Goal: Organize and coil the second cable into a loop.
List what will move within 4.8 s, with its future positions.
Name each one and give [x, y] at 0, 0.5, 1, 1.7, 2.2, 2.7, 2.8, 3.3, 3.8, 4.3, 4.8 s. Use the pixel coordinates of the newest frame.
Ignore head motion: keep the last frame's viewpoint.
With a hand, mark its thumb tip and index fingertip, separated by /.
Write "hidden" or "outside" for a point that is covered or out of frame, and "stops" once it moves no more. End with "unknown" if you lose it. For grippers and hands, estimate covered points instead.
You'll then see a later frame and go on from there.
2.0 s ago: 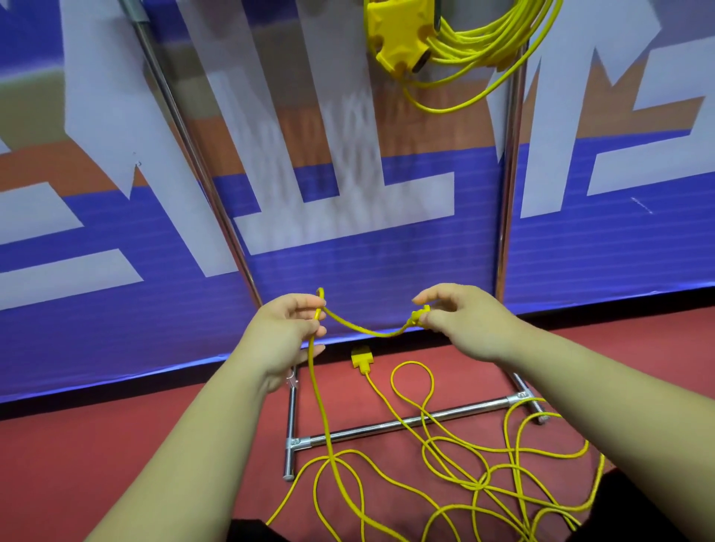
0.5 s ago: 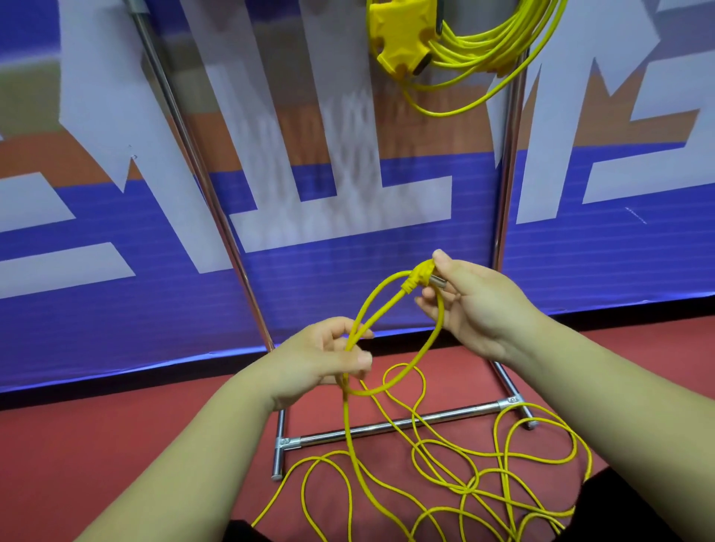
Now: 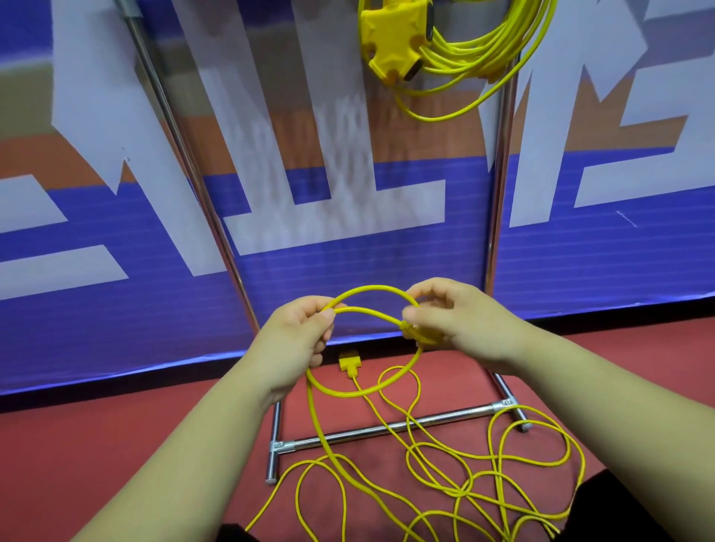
yellow extension cable: [363, 392] [351, 389] [362, 397] [402, 345] [389, 403] [400, 420] [402, 428] [393, 451] [348, 428] [309, 406] [298, 396]
left hand: [328, 311]/[344, 314] [325, 309]/[337, 323] [343, 319]/[356, 340] [309, 347]/[317, 339] [348, 316]/[358, 315] [356, 321]/[368, 322] [353, 329]/[364, 327] [331, 307]/[347, 307] [301, 283]/[316, 270] [242, 268]/[250, 256] [321, 337]/[324, 334]
right hand: [404, 313]/[405, 305] [410, 329]/[410, 313] [385, 341]/[376, 315] [448, 270]/[452, 250] [403, 331]/[395, 307] [404, 278]/[408, 253] [418, 265]/[423, 243] [416, 287]/[419, 273] [375, 335]/[391, 335] [327, 445]/[337, 426] [349, 353]/[356, 350]

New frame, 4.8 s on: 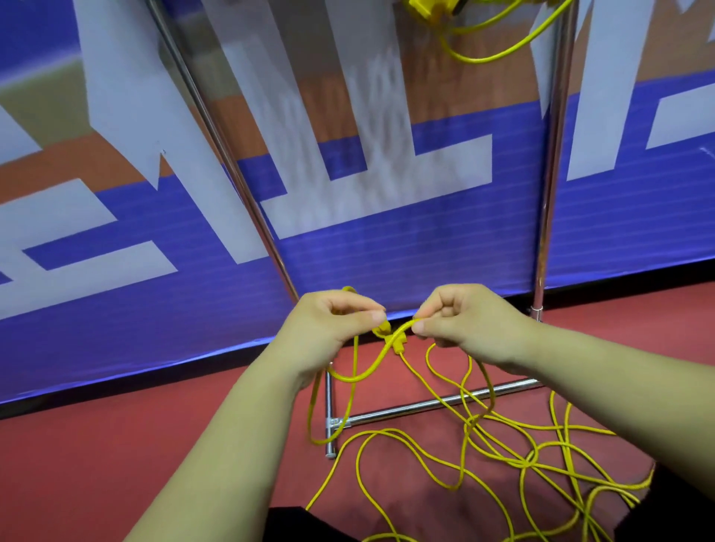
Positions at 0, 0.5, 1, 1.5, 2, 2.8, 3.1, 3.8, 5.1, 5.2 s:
yellow extension cable: [363, 375] [387, 393] [393, 297] [409, 386] [351, 239] [385, 368] [410, 365] [409, 368] [385, 361] [393, 371]
left hand: [381, 314]/[383, 311] [342, 265]/[352, 276] [371, 289]/[370, 269] [330, 248]/[341, 247] [267, 265]/[268, 249] [368, 283]/[388, 277] [391, 302]/[411, 284] [357, 255]/[365, 258] [384, 294]/[389, 299] [416, 314]/[413, 308]
right hand: [411, 329]/[418, 325] [443, 293]/[451, 287] [449, 298]/[451, 305] [445, 296]/[441, 288] [470, 291]/[478, 302] [472, 304]/[462, 301] [462, 290]/[455, 282] [460, 291]/[462, 286] [450, 298]/[450, 303] [446, 294]/[444, 298]

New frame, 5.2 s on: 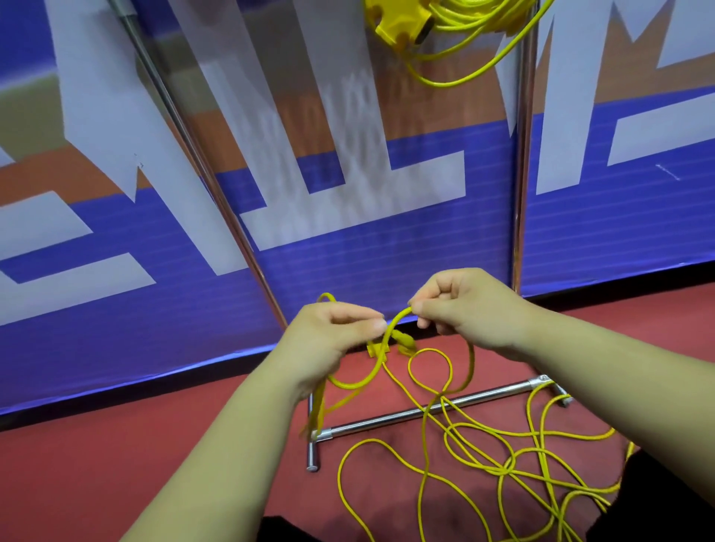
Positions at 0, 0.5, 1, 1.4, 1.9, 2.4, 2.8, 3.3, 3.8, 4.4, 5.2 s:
yellow extension cable: [363, 382] [355, 369] [396, 307] [404, 379] [313, 351] [364, 385] [388, 397] [413, 396] [419, 394] [382, 381] [322, 349]
left hand: [385, 327]/[383, 321] [276, 271]/[283, 272] [388, 314]/[387, 295] [374, 285]/[382, 291] [265, 278]/[267, 258] [310, 278]/[322, 258] [366, 305]/[383, 292] [411, 342]/[414, 321] [441, 346]/[422, 315] [339, 281]/[340, 249] [262, 273]/[272, 275]
right hand: [414, 306]/[413, 310] [443, 294]/[441, 301] [415, 301]/[416, 312] [426, 285]/[421, 285] [465, 301]/[462, 304] [471, 317]/[461, 316] [454, 321]/[450, 307] [447, 315]/[442, 306] [435, 299]/[439, 297] [389, 369]/[405, 354] [423, 336]/[423, 336]

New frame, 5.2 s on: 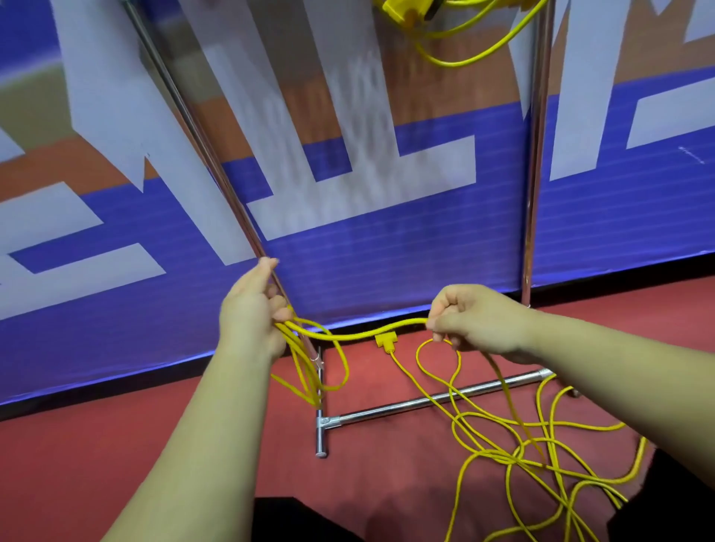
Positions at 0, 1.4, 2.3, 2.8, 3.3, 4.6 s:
yellow extension cable: [330, 338] [343, 368] [330, 330] [344, 380] [390, 386] [442, 369]
left hand: [269, 262]/[279, 264] [304, 278]/[304, 276] [293, 260]/[304, 270] [292, 276]/[306, 263] [361, 280]/[372, 286] [405, 308]/[411, 265]
right hand: [431, 325]/[431, 325] [460, 289]/[466, 297] [469, 307]/[470, 310] [501, 317]/[492, 326] [479, 310]/[470, 315] [445, 283]/[454, 233]

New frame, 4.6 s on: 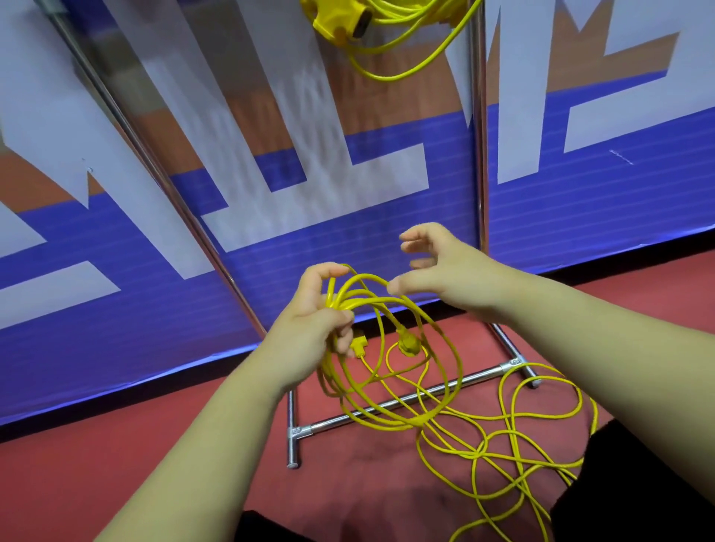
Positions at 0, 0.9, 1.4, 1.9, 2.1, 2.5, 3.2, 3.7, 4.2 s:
yellow extension cable: [385, 374] [384, 378] [370, 382] [367, 420] [355, 377] [324, 362] [315, 404] [361, 379] [291, 387]
left hand: [349, 317]/[353, 274] [320, 327]/[322, 293] [287, 288]/[299, 264] [294, 296]/[312, 262] [271, 270]/[282, 249] [226, 270]/[224, 252] [341, 334]/[340, 327] [305, 283]/[311, 286] [305, 295]/[298, 274]
right hand: [385, 290]/[396, 240] [397, 254]/[387, 216] [400, 245]/[383, 240] [407, 245]/[401, 244] [392, 270]/[399, 246] [364, 405]/[369, 370] [384, 354]/[391, 349] [405, 287]/[404, 288] [402, 301]/[401, 309]

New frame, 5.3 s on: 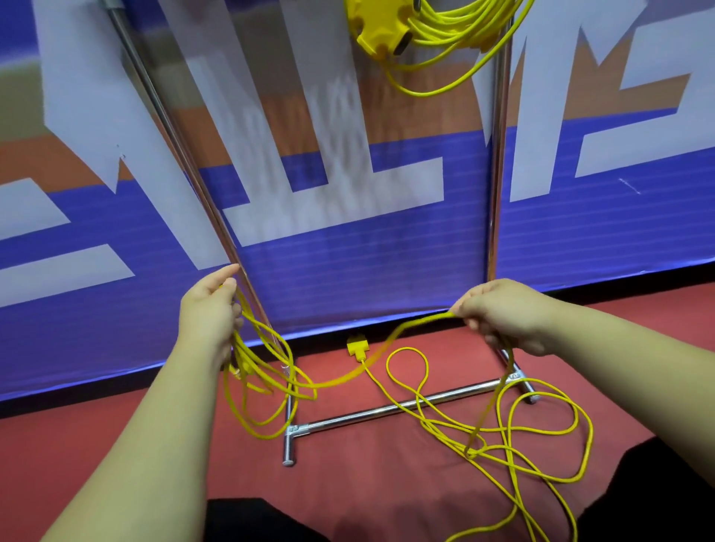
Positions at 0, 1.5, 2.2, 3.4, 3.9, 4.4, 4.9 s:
yellow extension cable: [302, 384] [407, 396] [355, 368] [354, 388] [354, 369] [317, 381] [389, 393]
left hand: [228, 284]/[236, 266] [413, 327]/[404, 295] [285, 269]/[280, 249] [359, 315]/[360, 302] [296, 277]/[300, 277] [330, 296]/[325, 275] [371, 306]/[380, 307]
right hand: [456, 313]/[450, 319] [419, 279]/[424, 283] [378, 374]/[375, 355] [388, 305]/[387, 308] [415, 301]/[407, 302] [406, 302]/[401, 310] [401, 298]/[397, 302]

